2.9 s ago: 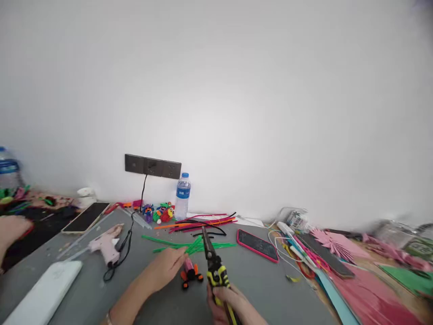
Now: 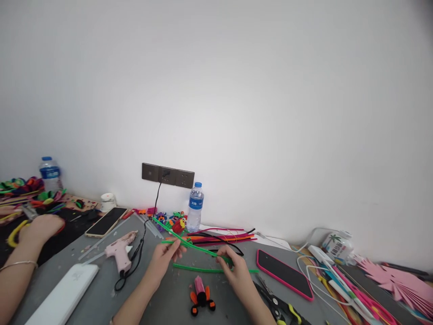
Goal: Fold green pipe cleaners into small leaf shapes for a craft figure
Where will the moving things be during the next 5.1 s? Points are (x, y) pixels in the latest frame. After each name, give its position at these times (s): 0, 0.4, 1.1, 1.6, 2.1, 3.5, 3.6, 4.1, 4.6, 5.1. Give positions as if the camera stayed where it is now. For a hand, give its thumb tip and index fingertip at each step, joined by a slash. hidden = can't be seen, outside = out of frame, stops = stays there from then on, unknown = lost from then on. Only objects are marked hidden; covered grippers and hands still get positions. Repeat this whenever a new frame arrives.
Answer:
pair of green pipe cleaners: (189, 245) (191, 244) (196, 248) (197, 244) (198, 245) (218, 271) (221, 264) (227, 253) (223, 250) (213, 279)
left hand: (182, 239)/(186, 252) (171, 233)/(176, 243) (173, 236)/(178, 236) (171, 233)/(175, 231) (173, 235)/(172, 234) (188, 249)/(186, 248) (190, 250)/(188, 250) (205, 278)/(201, 274) (209, 280)/(203, 283) (215, 290)/(223, 290)
right hand: (219, 256)/(219, 260) (223, 255)/(224, 261) (229, 253)/(228, 259) (232, 253)/(231, 260) (229, 254)/(227, 255) (217, 273)/(216, 281) (219, 264)/(218, 272) (228, 250)/(225, 258) (225, 250)/(222, 255) (220, 248)/(220, 254)

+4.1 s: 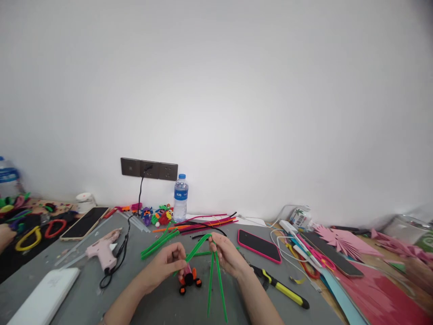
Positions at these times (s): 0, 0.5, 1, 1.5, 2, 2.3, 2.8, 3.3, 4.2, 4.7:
pair of green pipe cleaners: (209, 237) (206, 235) (197, 262) (197, 255) (201, 252) (199, 255) (199, 252) (199, 252) (182, 239) (181, 237)
left hand: (189, 262)/(186, 260) (194, 263)/(189, 267) (199, 270)/(207, 270) (199, 271)/(203, 272) (198, 265)/(190, 283) (197, 263)/(189, 282) (197, 261)/(193, 278) (196, 260)/(194, 277) (181, 248)/(172, 264) (179, 246)/(169, 265)
right hand: (211, 234)/(208, 242) (208, 234)/(206, 240) (204, 234)/(204, 239) (205, 234)/(204, 238) (210, 244)/(206, 243) (205, 240)/(204, 241) (204, 238)/(204, 231) (203, 237)/(201, 234) unknown

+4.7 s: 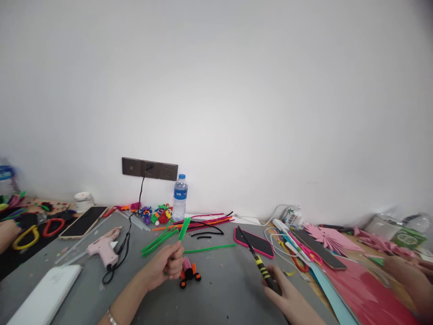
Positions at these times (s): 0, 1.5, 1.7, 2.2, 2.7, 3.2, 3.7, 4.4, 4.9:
yellow and black snips: (262, 270) (219, 278) (233, 261) (257, 274) stops
pair of green pipe cleaners: (183, 233) (193, 252) (195, 251) (167, 232) hidden hidden hidden hidden hidden
single green pipe cleaner: (200, 250) (200, 250) (200, 250) (200, 250) (200, 241) (183, 196) (216, 245) (209, 263) (189, 253)
left hand: (182, 241)/(171, 259) (190, 260)/(176, 277) (189, 258)/(176, 274) (158, 235)/(164, 232) (167, 251)/(171, 254) (166, 230)/(164, 236) (183, 246)/(182, 250) (185, 248)/(182, 249) (185, 248)/(186, 248)
right hand: (265, 288)/(259, 276) (226, 290)/(214, 295) (233, 269)/(224, 272) (259, 288)/(257, 268) (260, 286)/(260, 264) (259, 286)/(258, 269) (239, 271)/(239, 256) (212, 248)/(208, 247) (195, 262)/(197, 268)

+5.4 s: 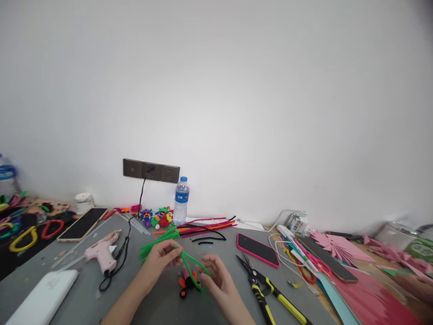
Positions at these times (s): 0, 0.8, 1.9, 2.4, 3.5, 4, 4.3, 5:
yellow and black snips: (262, 288) (262, 288) (262, 288) (262, 288) (262, 288) (263, 285) (261, 268) (204, 291)
single green pipe cleaner: (194, 269) (193, 244) (201, 261) (201, 262) (186, 256) (180, 242) (181, 241) (187, 249)
left hand: (183, 248)/(181, 252) (174, 238)/(173, 244) (183, 250)/(173, 260) (181, 247)/(173, 260) (186, 258)/(191, 268) (181, 246)/(185, 255) (179, 245)/(184, 253) (185, 253)/(187, 263)
right hand: (203, 272)/(203, 266) (260, 290)/(267, 271) (220, 274)/(207, 275) (219, 272)/(217, 293) (230, 274)/(235, 257) (265, 297)/(263, 273) (270, 265)/(251, 261) (211, 287)/(185, 283)

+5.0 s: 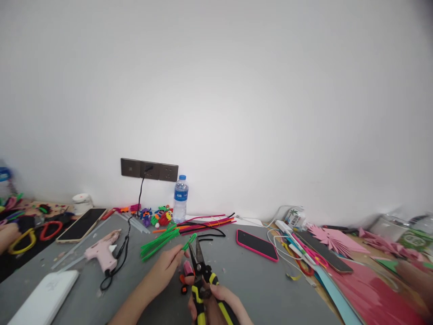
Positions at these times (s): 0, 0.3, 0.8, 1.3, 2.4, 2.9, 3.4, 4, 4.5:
yellow and black snips: (205, 286) (207, 283) (211, 284) (217, 281) (251, 266) (253, 270) stops
bunch of short green pipe cleaners: (160, 243) (160, 243) (160, 243) (160, 243) (167, 240) (169, 230) (177, 240) (169, 244) (169, 244)
left hand: (185, 251)/(188, 260) (187, 252)/(190, 263) (188, 254)/(192, 264) (187, 255)/(192, 264) (155, 253)/(161, 244) (161, 242)/(164, 233) (164, 246)/(172, 240) (163, 241)/(166, 243) (164, 237)/(167, 236)
right hand: (212, 283)/(186, 279) (205, 279)/(191, 273) (212, 286)/(197, 270) (216, 282)/(203, 265) (250, 272)/(251, 250) stops

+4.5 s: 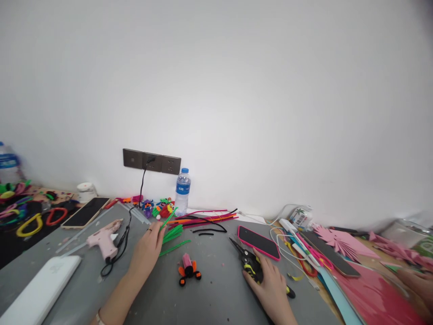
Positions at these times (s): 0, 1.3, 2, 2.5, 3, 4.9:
yellow and black snips: (252, 266) (252, 266) (252, 266) (255, 272) (249, 290) (226, 292)
short black pipe cleaner piece: (206, 234) (205, 234) (190, 249) (184, 238) (194, 245) (199, 255)
left hand: (163, 229)/(166, 228) (170, 235)/(177, 233) (184, 248)/(187, 252) (184, 243)/(180, 246) (192, 249)/(192, 249) (196, 257)/(196, 263)
right hand: (248, 269)/(252, 249) (216, 235)/(211, 235) (201, 246)/(196, 243) (261, 291)/(264, 267) (250, 311)/(242, 282) (230, 314)/(220, 290)

